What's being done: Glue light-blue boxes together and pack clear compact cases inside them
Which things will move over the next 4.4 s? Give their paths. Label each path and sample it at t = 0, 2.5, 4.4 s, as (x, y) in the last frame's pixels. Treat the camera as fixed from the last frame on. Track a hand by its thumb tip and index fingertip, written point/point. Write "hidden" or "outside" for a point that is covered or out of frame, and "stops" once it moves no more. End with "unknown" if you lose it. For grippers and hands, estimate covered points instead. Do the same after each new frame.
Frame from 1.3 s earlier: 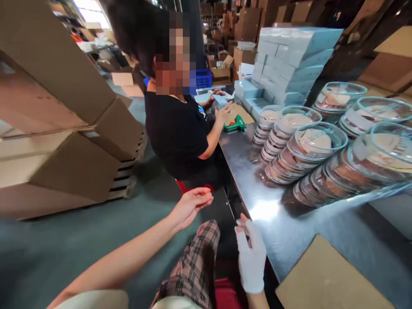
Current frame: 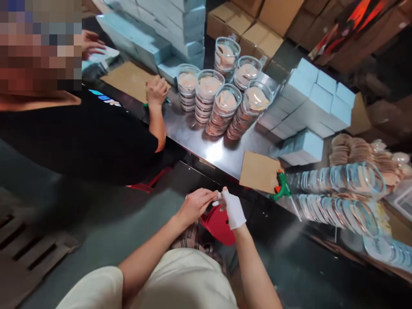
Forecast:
left hand: (218, 201)/(218, 196) outside outside
right hand: (221, 187)/(216, 200) outside outside

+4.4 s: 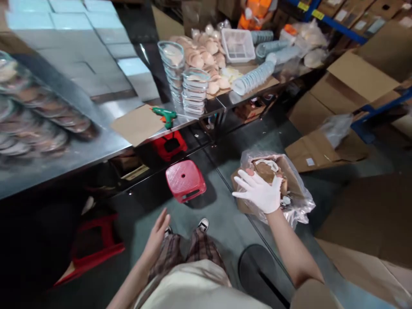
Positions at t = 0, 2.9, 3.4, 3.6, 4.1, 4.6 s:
left hand: (174, 208)/(174, 203) outside unknown

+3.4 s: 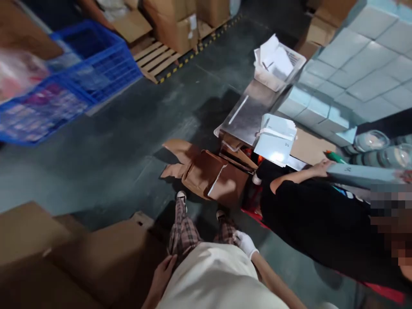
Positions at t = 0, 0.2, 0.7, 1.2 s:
left hand: (177, 251)/(178, 257) (169, 226)/(164, 234) (217, 188)/(215, 184) (220, 183)/(219, 179)

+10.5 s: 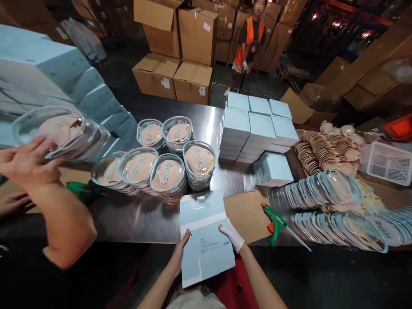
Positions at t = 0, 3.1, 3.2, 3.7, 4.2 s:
stack of flat light-blue box blanks: (206, 239) (203, 233) (204, 234) (180, 243) (179, 243)
white paper band: hidden (202, 221) (203, 222) (176, 229) (164, 235)
right hand: (219, 225)/(216, 216) (217, 227)/(216, 206) (217, 229)/(215, 208) (192, 234)/(192, 210) (173, 229)/(171, 215)

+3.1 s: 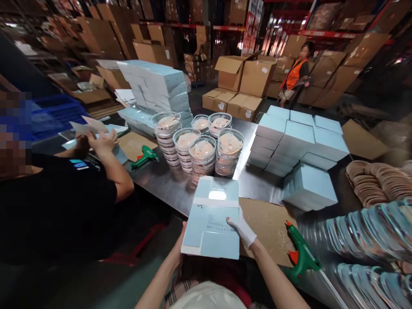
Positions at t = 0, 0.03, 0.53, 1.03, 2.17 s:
stack of flat light-blue box blanks: (213, 217) (214, 218) (190, 215) (191, 212) (190, 219)
white paper band: (216, 203) (216, 204) (193, 200) (183, 197) (177, 209)
right hand: (228, 215)/(232, 200) (227, 217)/(231, 202) (204, 210)/(210, 195) (191, 197)/(193, 185) (220, 184)/(222, 187)

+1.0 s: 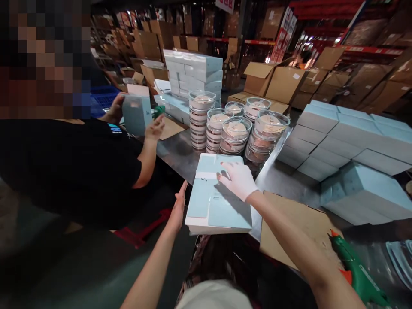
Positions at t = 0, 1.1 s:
white paper band: (212, 176) (204, 188)
right hand: (220, 178)/(223, 168) (251, 173)/(252, 177)

